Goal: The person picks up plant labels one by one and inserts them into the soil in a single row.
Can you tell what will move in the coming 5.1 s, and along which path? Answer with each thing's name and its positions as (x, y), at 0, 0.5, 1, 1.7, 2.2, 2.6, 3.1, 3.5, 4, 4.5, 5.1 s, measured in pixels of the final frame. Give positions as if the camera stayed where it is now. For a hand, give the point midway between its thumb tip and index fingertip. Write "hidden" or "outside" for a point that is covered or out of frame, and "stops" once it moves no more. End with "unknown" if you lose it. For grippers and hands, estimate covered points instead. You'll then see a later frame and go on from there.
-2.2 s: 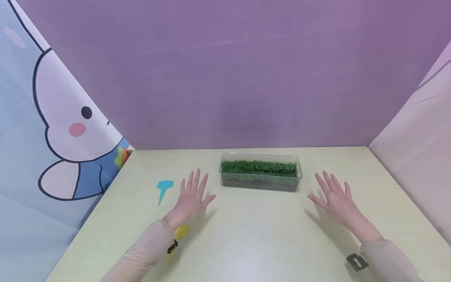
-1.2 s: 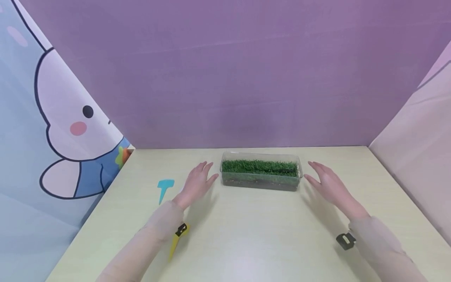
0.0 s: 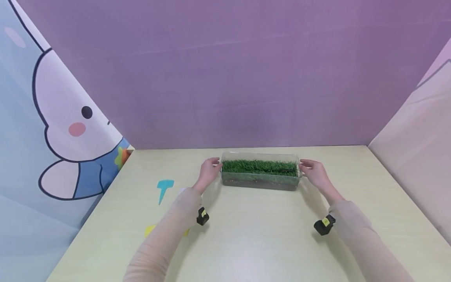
clear planter with artificial grass: (260, 172) (260, 171) (259, 174) (257, 179) (256, 185) (255, 190) (254, 195) stops
left hand: (220, 160) (220, 165) (220, 168) (217, 175) (213, 182) (210, 188) (208, 195) (208, 196) (207, 197) (205, 195) (191, 187)
right hand: (300, 163) (300, 165) (299, 167) (299, 172) (299, 177) (299, 182) (299, 188) stops

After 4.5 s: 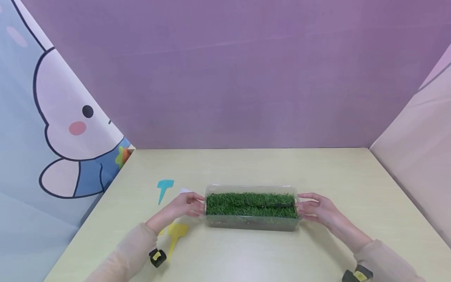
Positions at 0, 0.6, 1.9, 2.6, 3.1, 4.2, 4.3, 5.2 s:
white plant label: (185, 191) (185, 191) (184, 196) (184, 194) (183, 193) (187, 188) (187, 187) (203, 173)
left hand: (201, 203) (188, 194) (184, 196) (185, 194) (182, 189) (185, 183) (186, 182) (201, 169)

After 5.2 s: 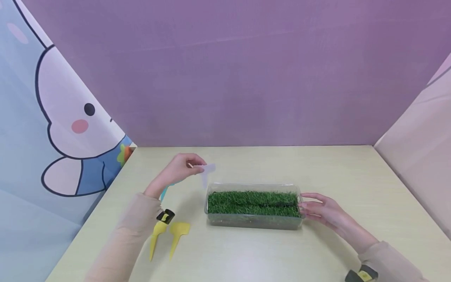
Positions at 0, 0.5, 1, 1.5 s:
white plant label: (205, 172) (225, 174) (244, 177) (262, 182)
left hand: (203, 168) (223, 170) (241, 174) (259, 178)

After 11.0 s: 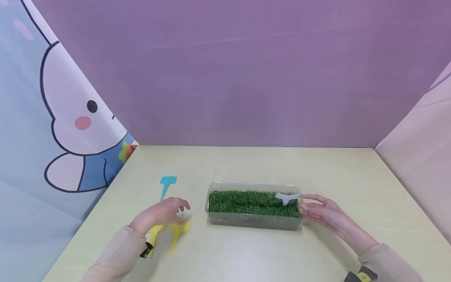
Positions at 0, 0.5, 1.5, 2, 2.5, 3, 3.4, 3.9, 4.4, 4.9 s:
yellow plant label: (178, 231) (178, 231) (179, 230) (179, 230) (179, 228) (181, 228) (185, 227) (187, 220) (187, 211) (191, 203)
left hand: (186, 217) (182, 225) (182, 230) (183, 230) (181, 229) (183, 223) (187, 220) (189, 214) (188, 205) (192, 198)

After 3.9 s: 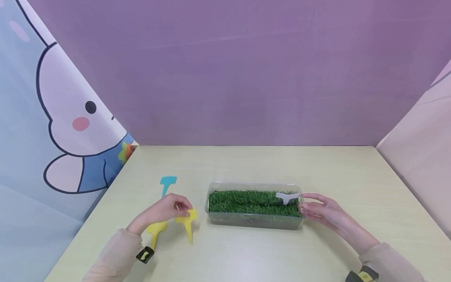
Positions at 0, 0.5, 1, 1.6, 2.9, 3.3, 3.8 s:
yellow plant label: (187, 220) (187, 211) (192, 203) (205, 192) (244, 184) (251, 185) (258, 187)
left hand: (190, 214) (188, 205) (192, 199) (206, 187) (247, 179) (255, 181) (262, 182)

